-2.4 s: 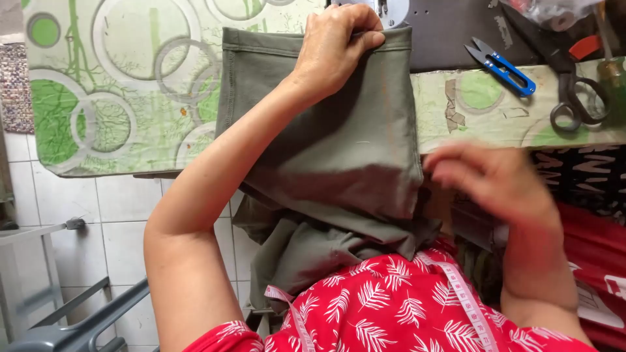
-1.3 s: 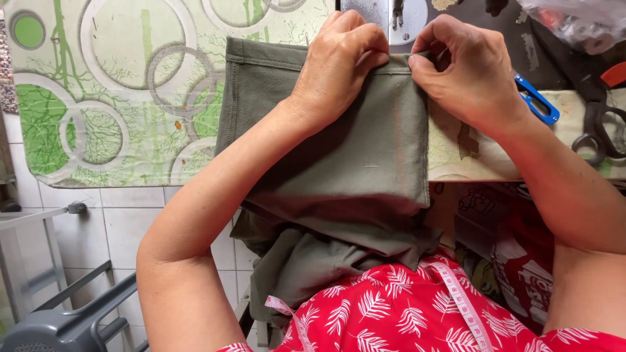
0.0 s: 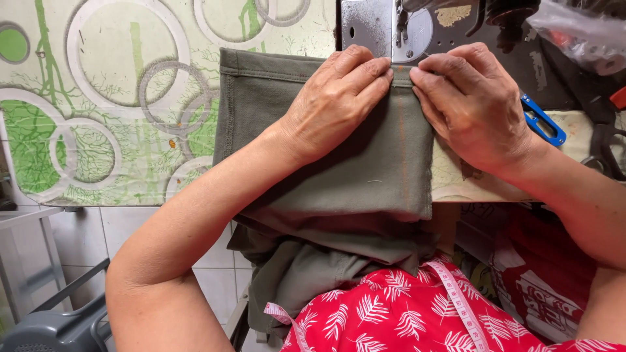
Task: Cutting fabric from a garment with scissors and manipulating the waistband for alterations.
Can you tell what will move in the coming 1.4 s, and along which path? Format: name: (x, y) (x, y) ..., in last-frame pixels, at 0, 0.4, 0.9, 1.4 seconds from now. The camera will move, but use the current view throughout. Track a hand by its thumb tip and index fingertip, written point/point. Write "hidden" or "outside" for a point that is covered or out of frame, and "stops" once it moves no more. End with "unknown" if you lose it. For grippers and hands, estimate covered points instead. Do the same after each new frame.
olive green trousers: (328, 186) (330, 175) (330, 168) (329, 168)
left hand: (387, 80)/(387, 74) (386, 59)/(388, 46) (384, 47)/(391, 32) (385, 47)/(391, 31)
right hand: (414, 76)/(413, 72) (421, 54)/(414, 47) (422, 44)/(417, 36) (423, 45)/(418, 33)

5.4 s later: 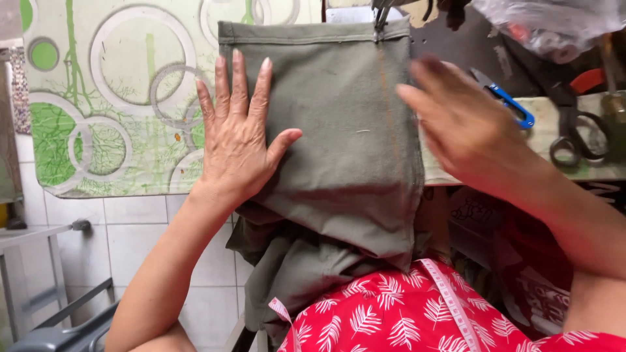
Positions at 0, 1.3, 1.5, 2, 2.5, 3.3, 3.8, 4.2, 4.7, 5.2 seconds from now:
olive green trousers: (323, 161) (314, 190) (311, 168) (308, 172) (309, 164) (309, 153) (310, 143) (312, 141) (312, 167) (313, 166)
left hand: (303, 129)/(268, 65) (383, 160)/(401, 111) (383, 195)/(404, 155) (362, 134)/(361, 68) (362, 135)/(366, 74) (360, 115)/(365, 53) (359, 97)/(362, 35) (359, 84)/(356, 34) (273, 173)/(251, 146) (269, 198)/(259, 191)
right hand: (431, 118)/(410, 89) (403, 220)/(385, 186) (415, 168)/(403, 151) (380, 121)/(385, 66) (379, 128)/(387, 66) (379, 107)/(387, 44) (383, 86)/(389, 25) (385, 77)/(388, 19) (387, 250)/(372, 241) (382, 222)/(381, 213)

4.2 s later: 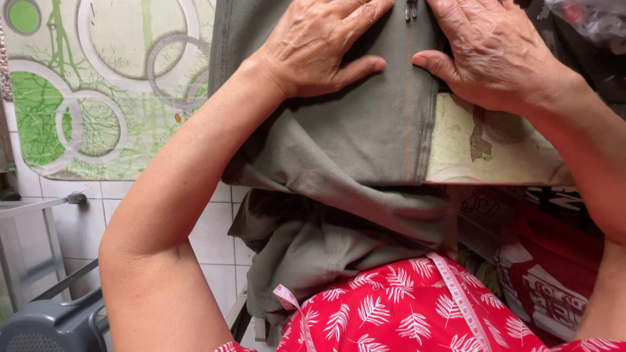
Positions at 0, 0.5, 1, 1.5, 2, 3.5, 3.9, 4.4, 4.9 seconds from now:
olive green trousers: (328, 127) (328, 157) (325, 154) (314, 167) (332, 162) (311, 150) (309, 144) stops
left hand: (387, 64)/(389, 2) (285, 163)/(262, 132) (278, 188)/(266, 179) (189, 201)/(195, 196) (323, 139)/(316, 106) (386, 170)/(402, 130) (386, 163)/(400, 125) (389, 144)/(402, 104) (388, 120)/(403, 79)
right hand: (416, 57)/outside (401, 248)/(386, 238) (394, 215)/(394, 206) (394, 244)/(389, 235) (383, 250)/(372, 233) (400, 183)/(410, 141) (401, 177)/(411, 134) (404, 156)/(413, 113) (407, 132)/(416, 89)

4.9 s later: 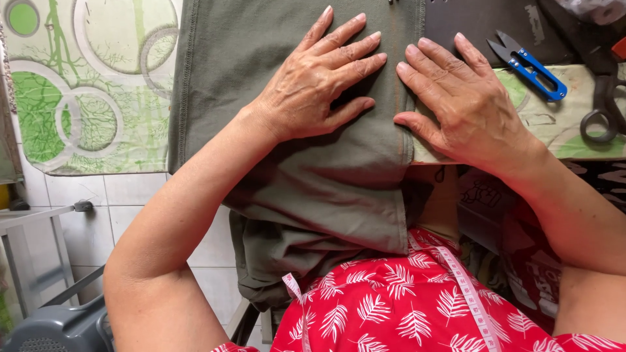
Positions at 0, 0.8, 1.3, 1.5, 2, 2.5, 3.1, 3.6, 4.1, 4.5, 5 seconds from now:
olive green trousers: (298, 127) (297, 126) (290, 120) (289, 119) (290, 116) (293, 119) (298, 125) (302, 121) (287, 116) (287, 108) (284, 97)
left hand: (375, 100)/(386, 58) (371, 62)/(383, 16) (383, 130)/(384, 69) (377, 129)/(388, 86) (375, 123)/(390, 96) (376, 103)/(390, 73) (376, 76)/(391, 47) (376, 56)/(387, 25) (373, 99)/(384, 88) (378, 119)/(399, 96) (374, 117)/(398, 99)
right hand: (394, 113)/(400, 68) (392, 115)/(399, 26) (392, 122)/(395, 41) (389, 131)/(395, 78) (391, 128)/(398, 86) (395, 104)/(400, 62) (397, 77)/(400, 33) (400, 57)/(401, 13) (429, 99)/(395, 87) (419, 142)/(394, 127) (410, 143)/(394, 125)

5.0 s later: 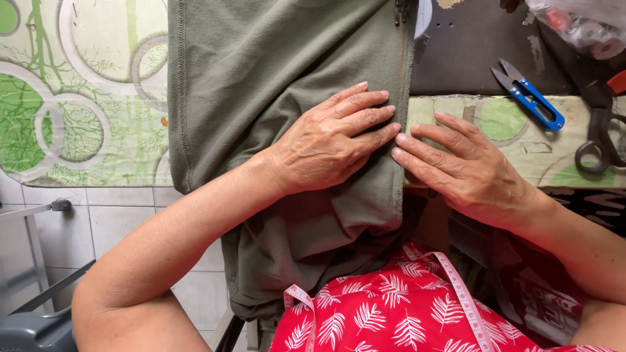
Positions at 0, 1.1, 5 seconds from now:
olive green trousers: (284, 117) (289, 118) (215, 165)
left hand: (376, 143)/(400, 126) (385, 98)/(405, 79) (229, 71)/(202, 11)
right hand: (410, 170)/(395, 152) (430, 119)/(401, 106) unknown

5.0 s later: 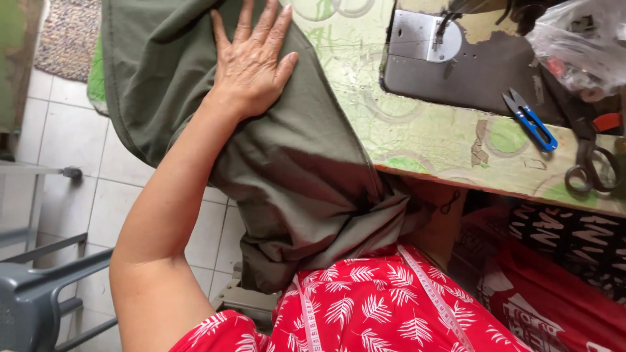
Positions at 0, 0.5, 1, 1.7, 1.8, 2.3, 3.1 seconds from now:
olive green trousers: (264, 132) (235, 133) (231, 129) (229, 129) (228, 127) (240, 132) (287, 155)
blue thread snips: (532, 122) (532, 122) (473, 126) (389, 131) (412, 119) (470, 77) (470, 77)
left hand: (298, 57)/(291, 8) (348, 160)/(338, 135) (339, 157)/(337, 155) (336, 162)/(335, 159) (336, 162)/(336, 160) (291, 97)/(274, 44) (300, 57)/(273, 19)

